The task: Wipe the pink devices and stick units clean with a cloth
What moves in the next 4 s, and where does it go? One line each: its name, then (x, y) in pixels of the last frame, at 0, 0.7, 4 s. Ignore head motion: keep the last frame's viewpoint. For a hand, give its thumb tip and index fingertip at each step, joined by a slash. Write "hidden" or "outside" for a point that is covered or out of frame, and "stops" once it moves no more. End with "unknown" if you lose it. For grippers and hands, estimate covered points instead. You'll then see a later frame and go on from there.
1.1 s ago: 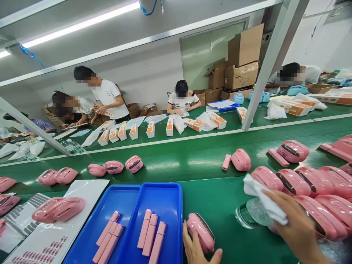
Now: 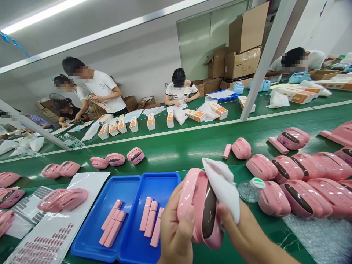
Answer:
white wiping cloth: (223, 186) (224, 194) (232, 194)
pink device with handle: (200, 208) (202, 218) (203, 215)
left hand: (190, 203)/(191, 178) (187, 203)/(193, 184) (186, 203)/(192, 191)
right hand: (213, 224)/(203, 191) (223, 225)/(206, 203) (227, 204)/(214, 196)

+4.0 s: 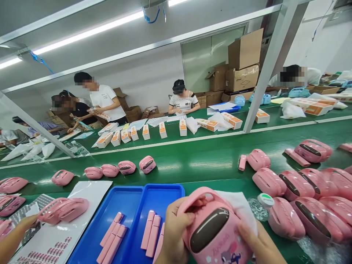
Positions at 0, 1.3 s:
white wiping cloth: (240, 209) (211, 194)
pink device with handle: (213, 230) (193, 203)
left hand: (195, 216)/(201, 204) (191, 183)/(192, 181)
right hand: (236, 219)/(222, 210) (224, 242)/(211, 205)

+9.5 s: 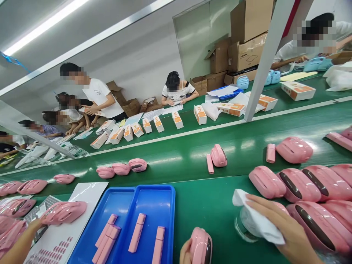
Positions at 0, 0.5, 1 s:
white wiping cloth: (256, 216) (288, 212) (242, 239)
pink device with handle: hidden (202, 255) outside
right hand: (258, 224)/(246, 209) (289, 204)/(293, 216) outside/(221, 247)

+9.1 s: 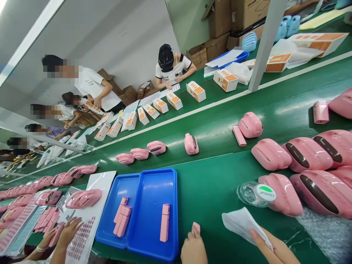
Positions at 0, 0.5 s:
left hand: (194, 240)/(193, 226) (197, 223)/(197, 228)
right hand: (248, 229)/(236, 220) (239, 233)/(229, 221)

